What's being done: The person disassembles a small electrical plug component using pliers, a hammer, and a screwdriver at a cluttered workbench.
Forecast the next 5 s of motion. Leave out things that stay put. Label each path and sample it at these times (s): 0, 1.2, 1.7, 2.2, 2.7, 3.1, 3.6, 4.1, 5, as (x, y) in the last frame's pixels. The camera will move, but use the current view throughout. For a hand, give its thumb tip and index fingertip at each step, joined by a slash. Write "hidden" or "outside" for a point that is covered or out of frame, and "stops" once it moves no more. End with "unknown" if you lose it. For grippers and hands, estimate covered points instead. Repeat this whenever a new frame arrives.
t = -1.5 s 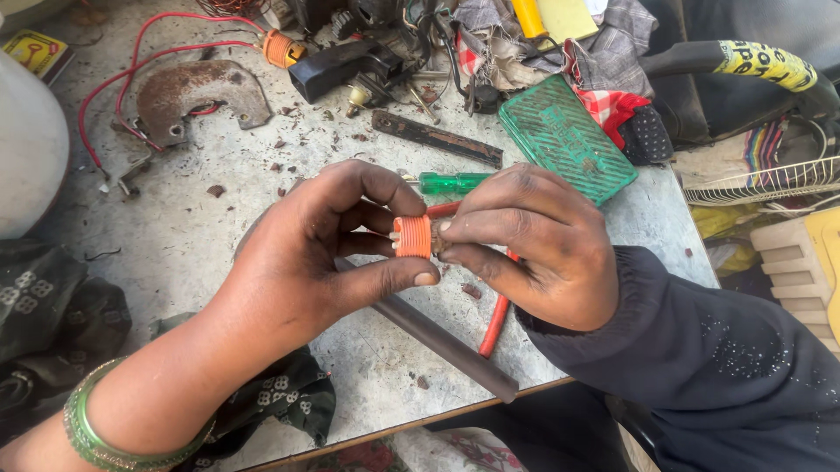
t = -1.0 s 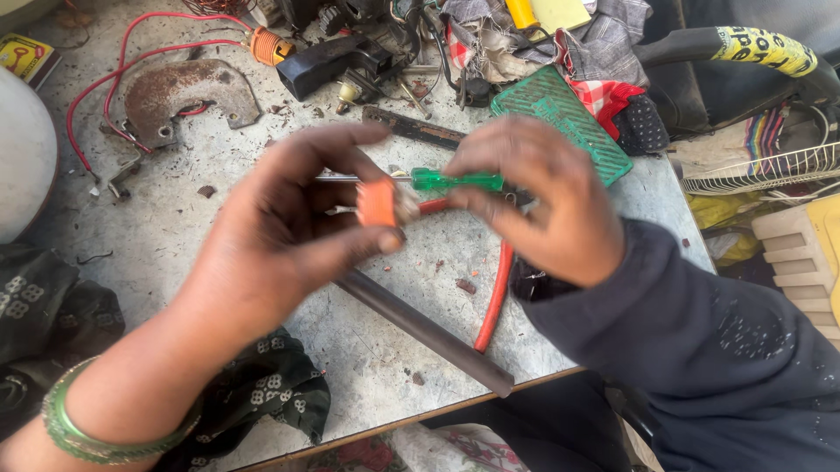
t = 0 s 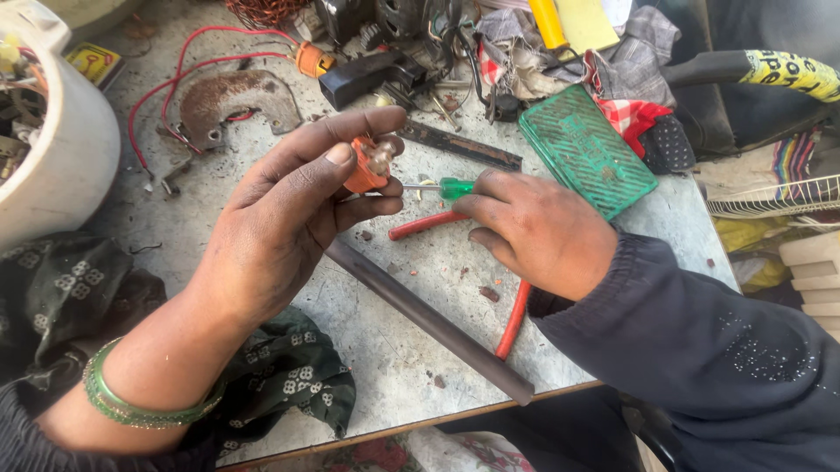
orange round plug component: (369, 164) (388, 240) (383, 239) (366, 205) (349, 213) (323, 224) (331, 215) (340, 206) (315, 202)
red-handled cutting pliers: (505, 249) (450, 242) (346, 227) (334, 243) (405, 229) (380, 222) (424, 222) (435, 226) (424, 244)
left hand: (340, 154)/(383, 119) (414, 188)/(446, 189) (399, 175)/(447, 177) (405, 184)/(420, 157) (269, 138)/(375, 122) (249, 151)/(359, 135) (420, 180)/(432, 131) (371, 299)/(390, 120) (330, 203)/(314, 184)
right hand: (476, 240)/(457, 205) (472, 298)/(462, 296) (460, 261)/(484, 198) (444, 395)/(411, 188) (468, 289)/(451, 178) (464, 264)/(439, 176) (508, 257)/(492, 181) (506, 243)/(492, 182) (479, 289)/(452, 182)

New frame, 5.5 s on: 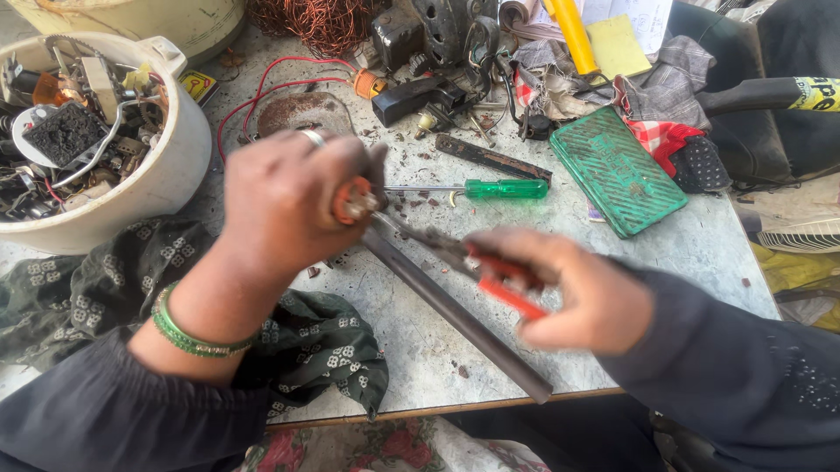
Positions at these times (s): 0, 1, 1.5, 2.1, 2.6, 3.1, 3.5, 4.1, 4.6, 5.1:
orange round plug component: (353, 201) (365, 201) (363, 195) (393, 231) (387, 227) (390, 185) (393, 196) (394, 209) (388, 208) (399, 226)
red-handled cutting pliers: (470, 262) (458, 225) (453, 244) (459, 240) (454, 237) (494, 264) (483, 268) (484, 280) stops
left hand: (392, 183)/(360, 186) (399, 189)/(373, 191) (413, 181)/(376, 194) (414, 238)/(389, 226) (407, 221)/(385, 210) (433, 201)/(398, 183) (429, 209)/(421, 179) (407, 222)/(409, 189) (430, 196)/(379, 212) (444, 234)/(417, 224)
right hand: (529, 321)/(471, 233) (506, 278)/(494, 182) (515, 315)/(489, 204) (506, 277)/(497, 190) (507, 292)/(480, 211) (536, 330)/(470, 255) (540, 337)/(460, 283) (529, 351)/(463, 291) (523, 337)/(470, 266) (532, 345)/(465, 301)

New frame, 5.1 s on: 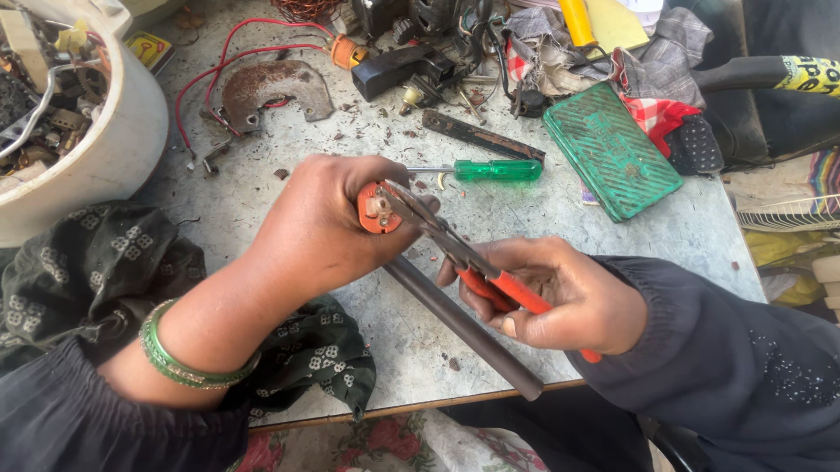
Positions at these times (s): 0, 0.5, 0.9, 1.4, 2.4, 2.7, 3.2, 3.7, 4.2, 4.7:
orange round plug component: (378, 208) (372, 195) (383, 155) (388, 162) (467, 210) (449, 203) (454, 212) (454, 208) (456, 224) (455, 227)
red-handled cutting pliers: (475, 266) (474, 222) (491, 157) (485, 137) (492, 119) stops
left hand: (428, 218)/(398, 207) (422, 233)/(399, 205) (401, 155)/(408, 168) (362, 120)/(420, 126) (465, 214)/(482, 207) (452, 239)/(458, 185) (450, 246)/(462, 196) (443, 241)/(459, 192) (430, 250)/(438, 209) (418, 224)/(426, 196)
right hand: (521, 334)/(449, 289) (517, 284)/(499, 172) (528, 242)/(526, 118) (512, 194)/(499, 135) (486, 253)/(488, 202) (483, 250)/(493, 207) (491, 245)/(503, 213) (492, 242)/(496, 176) (475, 251)/(460, 202) (472, 262)/(452, 206)

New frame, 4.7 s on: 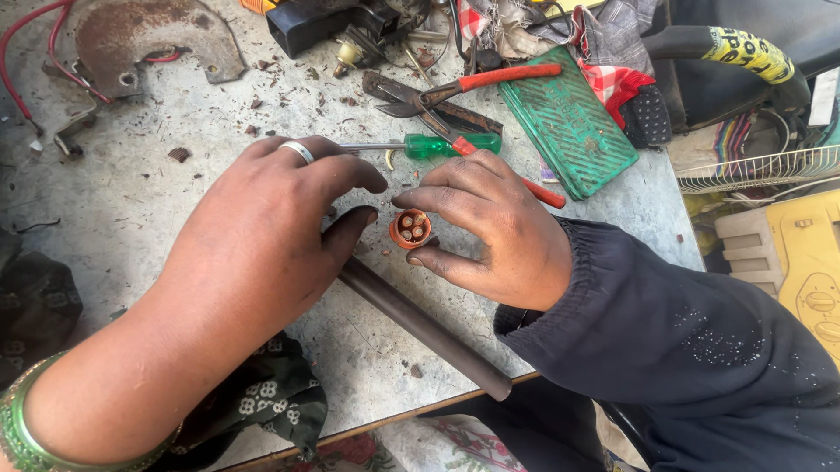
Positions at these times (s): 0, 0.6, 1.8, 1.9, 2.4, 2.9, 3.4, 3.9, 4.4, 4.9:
orange round plug component: (411, 228) (406, 245) (406, 245) (406, 245) (406, 245) (401, 238) (405, 241) (416, 234) (427, 226) (429, 226)
green-handled screwdriver: (412, 146) (412, 146) (409, 168) (418, 159) (316, 13) (361, 71) (428, 127) (461, 173) (427, 147) (384, 115)
left hand: (362, 223)/(370, 188) (282, 128)/(283, 84) (390, 183)/(386, 155) (400, 172)/(391, 154) (320, 64)/outside (348, 111)/(323, 40) (399, 183)/(392, 81) (451, 221)/(465, 110) (448, 219)/(416, 62) (386, 181)/outside
right hand: (423, 261)/(401, 199) (416, 264)/(401, 186) (484, 151)/(456, 127) (479, 150)/(452, 125) (439, 242)/(425, 207) (400, 265)/(389, 219) (402, 271)/(389, 207) (412, 275)/(397, 226) (411, 265)/(405, 213) (440, 243)/(410, 171)

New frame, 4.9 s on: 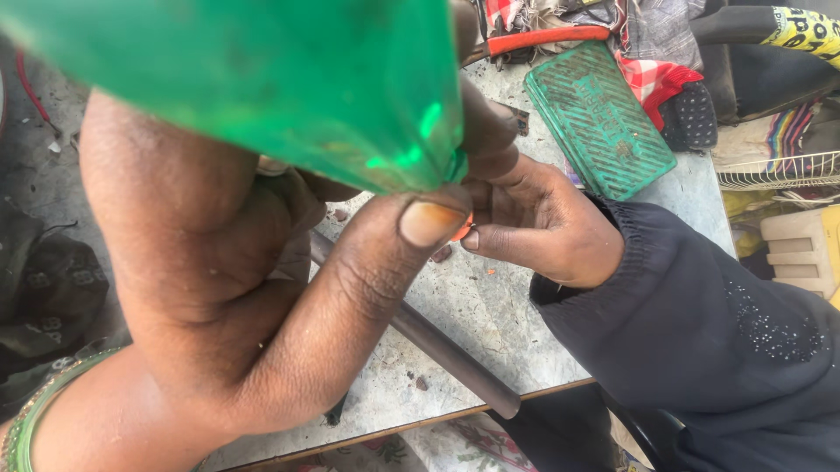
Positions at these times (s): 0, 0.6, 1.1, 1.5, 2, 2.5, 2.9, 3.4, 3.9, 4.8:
orange round plug component: (461, 229) (432, 240) (434, 236) (433, 237) (425, 224) (417, 212) (418, 208) (400, 212) (397, 216) (402, 208)
green-handled screwdriver: (400, 138) (471, 218) (472, 223) (475, 226) (518, 273) (524, 237) (432, 173) (332, 70) (253, 79) (219, 74)
left hand: (405, 203)/outside (480, 262)/(443, 118) (486, 253)/(461, 156) (489, 259)/(466, 160) (507, 294)/(520, 204) (500, 249)/(501, 152) (442, 212)/(409, 104) (353, 72)/outside (248, 92)/(273, 31) outside
right hand: (472, 245)/(442, 170) (464, 270)/(458, 190) (453, 263)/(443, 192) (440, 261)/(431, 196) (429, 251)/(417, 197) (429, 235)/(416, 190) (430, 244)/(422, 189) (432, 242)/(414, 187) (427, 258)/(418, 198) (442, 265)/(425, 236)

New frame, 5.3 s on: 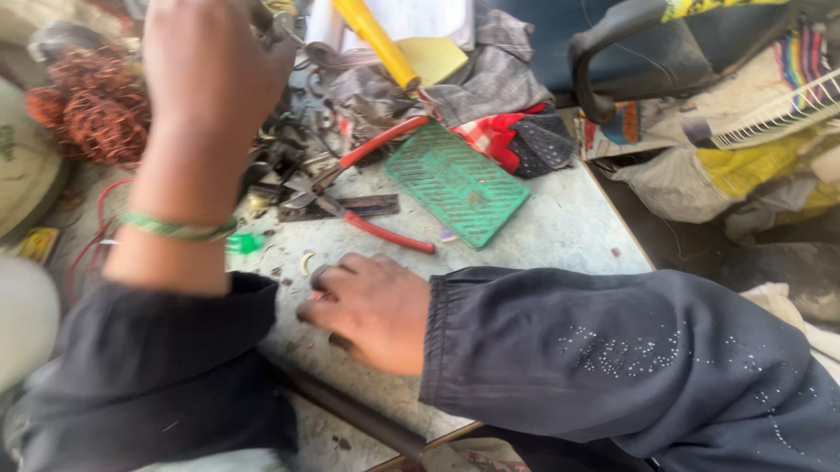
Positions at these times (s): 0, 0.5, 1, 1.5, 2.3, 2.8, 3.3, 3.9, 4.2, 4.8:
orange round plug component: (318, 296) (320, 296) (299, 307) (294, 293) hidden hidden (301, 319) (306, 326) (304, 325) (300, 321)
silver metal pin with round two-hole head: hidden (275, 268) (252, 291) (238, 302) (266, 321) (278, 321) (268, 304) (279, 313) (283, 315) (272, 303)
left hand: (262, 40)/(253, 40) (270, 277)/(248, 271) (247, 315)/(226, 299) (248, 326)/(244, 288) (275, 345)/(266, 305) (280, 344)/(277, 308) (268, 323)/(267, 291) (275, 332)/(274, 297) (279, 334)/(279, 298) (275, 324)/(261, 278)
right hand: (349, 345)/(309, 319) (332, 316)/(310, 266) (313, 337)/(292, 281) (312, 307)/(275, 268) (324, 329)/(291, 287) (315, 335)/(296, 283) (311, 334)/(295, 291) (326, 331)/(302, 281) (321, 332)/(301, 283) (319, 325)/(290, 271)

